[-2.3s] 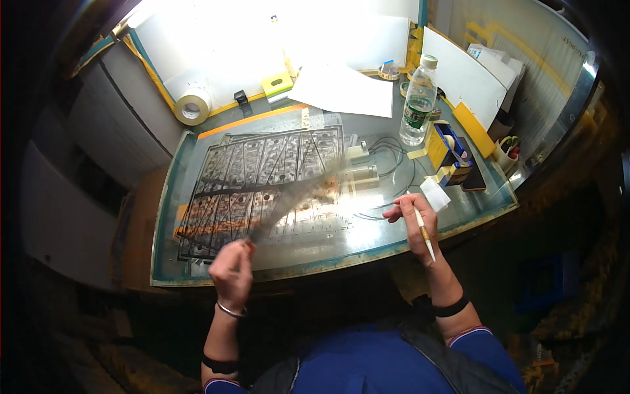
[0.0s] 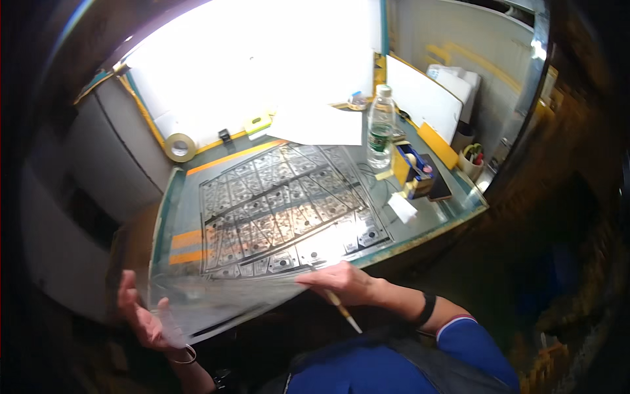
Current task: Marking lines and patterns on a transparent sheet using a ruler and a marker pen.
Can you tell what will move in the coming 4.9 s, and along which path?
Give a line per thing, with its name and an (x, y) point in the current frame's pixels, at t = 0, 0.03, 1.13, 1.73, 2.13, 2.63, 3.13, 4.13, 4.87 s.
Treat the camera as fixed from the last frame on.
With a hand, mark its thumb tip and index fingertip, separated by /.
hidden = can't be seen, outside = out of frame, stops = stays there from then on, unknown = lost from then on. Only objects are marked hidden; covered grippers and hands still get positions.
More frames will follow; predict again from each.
white pen with a tan band: (343, 310) (341, 311) (381, 265) (373, 231) (379, 256) (378, 260) (383, 241) (364, 245) (364, 245)
clear sheet with small marks: (222, 303) (220, 304) (281, 262) (260, 234) (265, 254) stops
black-patterned transparent film: (287, 210) (287, 210) (284, 211) (264, 197) stops
left hand: (162, 304)/(135, 290) (162, 303)/(122, 286) (269, 293)/(265, 277) (256, 275)/(263, 259) (284, 282)/(291, 272) (283, 282)/(289, 271) (290, 302)/(279, 283) (297, 271)/(296, 253) unknown
right hand: (312, 288)/(300, 279) (308, 288)/(296, 278) (364, 258)/(362, 236) (346, 209)/(341, 215) (341, 247)/(351, 244) (342, 249)/(352, 246) (360, 221)/(349, 230) (330, 254)/(332, 251) (331, 257)/(332, 254)

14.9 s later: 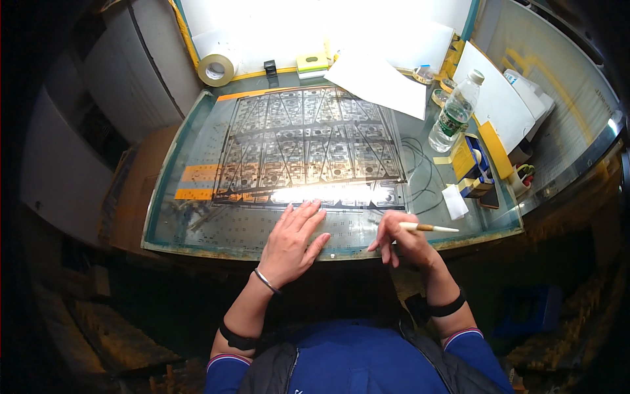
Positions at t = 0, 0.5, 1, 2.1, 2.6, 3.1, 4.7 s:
white pen with a tan band: (421, 227) (411, 237) (399, 231) stops
right hand: (385, 216)/(378, 235) (374, 224)/(367, 234) (363, 232)/(363, 230) (365, 237)/(365, 235) stops

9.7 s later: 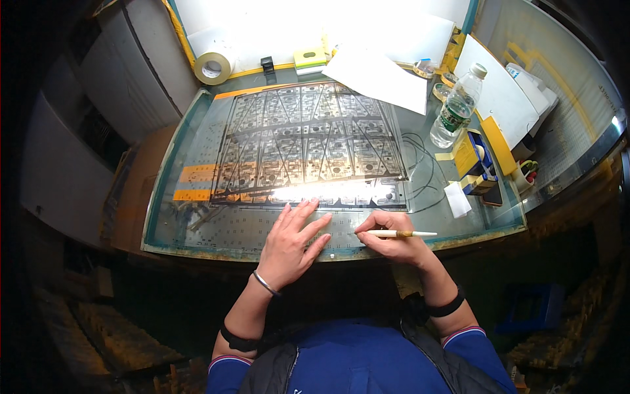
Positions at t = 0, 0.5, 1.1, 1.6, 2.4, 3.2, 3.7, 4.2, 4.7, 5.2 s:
white pen with a tan band: (396, 233) (399, 231) (400, 234) (393, 227) (395, 231) (395, 232) (394, 233) (391, 232) (396, 229) (376, 244)
right hand: (362, 237)/(361, 235) (363, 235)/(365, 235) (364, 239)/(363, 237) (361, 229)/(358, 226) (361, 236)/(357, 232) (360, 237)/(357, 232) (360, 235)/(357, 232) (360, 235)/(357, 231) (361, 236)/(360, 233) (355, 227)/(348, 207)

